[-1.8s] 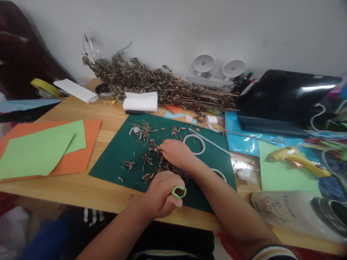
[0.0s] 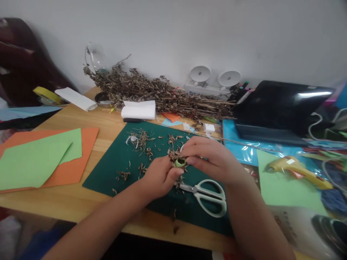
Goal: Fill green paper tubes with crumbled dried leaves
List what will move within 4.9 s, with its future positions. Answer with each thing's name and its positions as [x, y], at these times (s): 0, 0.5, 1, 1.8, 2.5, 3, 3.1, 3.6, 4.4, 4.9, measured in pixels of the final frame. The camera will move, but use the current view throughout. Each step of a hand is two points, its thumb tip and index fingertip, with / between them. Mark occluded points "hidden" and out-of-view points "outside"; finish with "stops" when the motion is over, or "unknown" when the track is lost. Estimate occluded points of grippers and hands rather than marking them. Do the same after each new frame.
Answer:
green paper tube: [179, 163] [169, 156] [163, 157] [168, 168] [170, 168] [172, 168] [171, 167] [165, 156] [162, 150] [149, 155]
crumbled dried leaves: [176, 157] [167, 151] [174, 164] [172, 164] [172, 162] [175, 163] [173, 160] [167, 171] stops
left hand: [182, 169]/[177, 177] [170, 158]/[171, 167] [163, 156]/[169, 165] [172, 174]/[170, 177] [173, 174]/[174, 172] [174, 175]/[171, 173] [173, 174]/[170, 173] [166, 161]/[167, 168] [162, 153]/[164, 159] [143, 133]/[154, 142]
right hand: [186, 159]/[179, 161] [182, 142]/[184, 144] [184, 139]/[178, 137] [173, 167]/[175, 168] [181, 164]/[174, 164] [178, 168]/[177, 169] [179, 170]/[175, 169] [182, 145]/[179, 141] [172, 164]/[170, 162] [172, 164]/[172, 157]

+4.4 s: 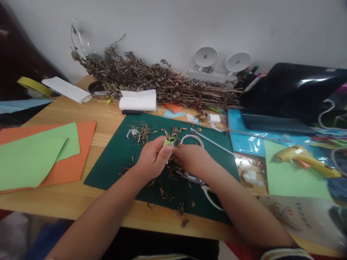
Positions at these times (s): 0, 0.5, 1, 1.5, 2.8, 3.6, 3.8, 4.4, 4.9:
green paper tube: [169, 144] [154, 149] [146, 143] [147, 145] [146, 143] [146, 143] [146, 143] [147, 136] [144, 133]
crumbled dried leaves: [172, 168] [172, 168] [154, 171] [154, 172] [161, 165] [163, 166] [162, 165] [168, 163] [168, 163]
left hand: [169, 147]/[170, 153] [146, 125]/[159, 136] [134, 121]/[146, 129] [131, 122]/[142, 129] [132, 124]/[137, 127] [130, 125]/[136, 128] [129, 126]/[135, 128] [123, 125]/[133, 128] [117, 123]/[131, 124]
right hand: [177, 158]/[175, 156] [178, 157]/[177, 150] [157, 184]/[156, 171] [160, 173]/[159, 174] [163, 162]/[165, 163] [163, 160]/[163, 161] [161, 159]/[162, 161] [170, 146]/[172, 146] [172, 142]/[172, 146]

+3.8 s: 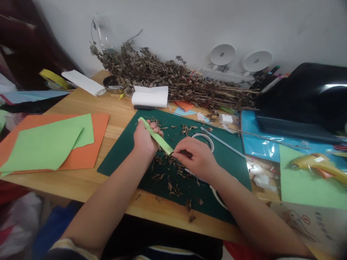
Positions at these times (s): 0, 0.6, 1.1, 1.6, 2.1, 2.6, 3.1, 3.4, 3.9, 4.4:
green paper tube: [157, 137] [158, 130] [157, 127] [154, 124] [153, 123] [158, 128] [184, 143] [192, 153] [192, 155] [192, 147]
crumbled dried leaves: [175, 159] [180, 157] [180, 157] [180, 157] [180, 157] [185, 153] [236, 118] [218, 142] [205, 146] [205, 141]
left hand: [142, 119]/[148, 122] [136, 118]/[146, 121] [132, 115]/[145, 117] [130, 115]/[142, 116] [129, 111]/[142, 114] [142, 112]/[150, 116] [187, 141]/[191, 141] [198, 159]/[199, 158] [196, 158]/[198, 159] [196, 149]/[192, 159]
right hand: [173, 153]/[174, 155] [182, 141]/[184, 142] [184, 137]/[183, 142] [185, 145]/[178, 135] [194, 134]/[187, 134] [190, 150]/[189, 152] [218, 127]/[222, 124] [208, 147]/[218, 145] [201, 152]/[204, 153] [206, 152]/[204, 146]

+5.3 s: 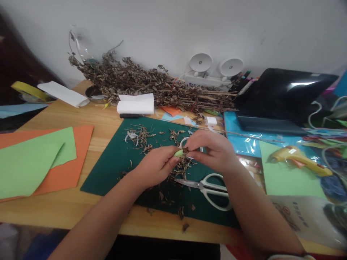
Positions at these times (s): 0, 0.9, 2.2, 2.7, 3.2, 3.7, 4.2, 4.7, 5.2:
green paper tube: [178, 153] [179, 156] [180, 159] [177, 163] [176, 164] [175, 160] [170, 154] [165, 150] [165, 152]
crumbled dried leaves: [185, 151] [186, 153] [184, 155] [183, 160] [181, 162] [195, 135] [185, 141] [177, 147] [177, 150]
left hand: [179, 158]/[175, 165] [181, 160]/[177, 168] [182, 161]/[175, 168] [189, 174]/[179, 170] [189, 176]/[180, 170] [187, 169]/[174, 168] [182, 159]/[171, 160] [173, 149]/[171, 148] [178, 155]/[170, 158]
right hand: [187, 154]/[188, 153] [189, 159]/[188, 159] [187, 166]/[184, 162] [185, 166]/[183, 152] [184, 167]/[180, 165] [198, 134]/[197, 134] [189, 145]/[193, 144] [183, 149]/[182, 149] [177, 156]/[172, 142]

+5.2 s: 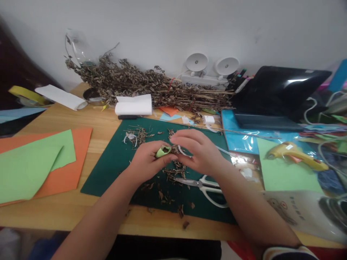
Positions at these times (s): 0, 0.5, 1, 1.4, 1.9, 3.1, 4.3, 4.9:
green paper tube: [163, 152] [166, 159] [167, 161] [168, 162] [174, 167] [172, 160] stops
crumbled dried leaves: [175, 149] [178, 153] [174, 157] [181, 164] [181, 166] [181, 159] [178, 173] [178, 160]
left hand: [176, 155]/[168, 158] [181, 167]/[170, 161] [181, 165]/[167, 163] [182, 169]/[168, 165] [182, 173]/[169, 167] [176, 164]/[165, 163] [172, 160]/[164, 159] [180, 166]/[167, 165]
right hand: [175, 155]/[169, 142] [185, 151]/[177, 150] [180, 161]/[177, 164] [184, 144]/[183, 141] [184, 165]/[183, 168] [184, 157]/[184, 160] [180, 155]/[178, 157] [186, 155]/[177, 159]

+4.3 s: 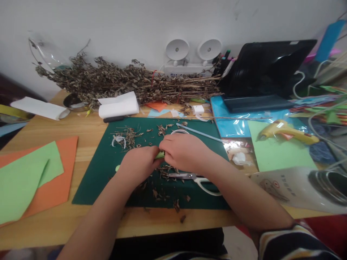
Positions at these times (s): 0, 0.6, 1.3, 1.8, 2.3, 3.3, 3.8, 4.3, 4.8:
green paper tube: [159, 155] [159, 158] [157, 159] [156, 158] [152, 157] [154, 152] [154, 150] [149, 150] [151, 156]
crumbled dried leaves: [167, 170] [166, 156] [166, 170] [166, 170] [166, 170] [166, 170] [166, 170] [166, 170] [168, 164]
left hand: [161, 157]/[154, 158] [168, 163]/[157, 163] [164, 161]/[159, 161] [166, 163]/[160, 162] [163, 159]/[158, 162] [152, 151]/[152, 152] [149, 150]/[152, 151] [156, 146]/[150, 152] [162, 154]/[151, 160]
right hand: [166, 151]/[166, 154] [172, 151]/[164, 156] [164, 156]/[165, 156] [168, 153]/[163, 158] [166, 162]/[160, 159] [158, 153]/[157, 158] [157, 153]/[157, 154] [185, 123]/[185, 124] [172, 154]/[171, 158]

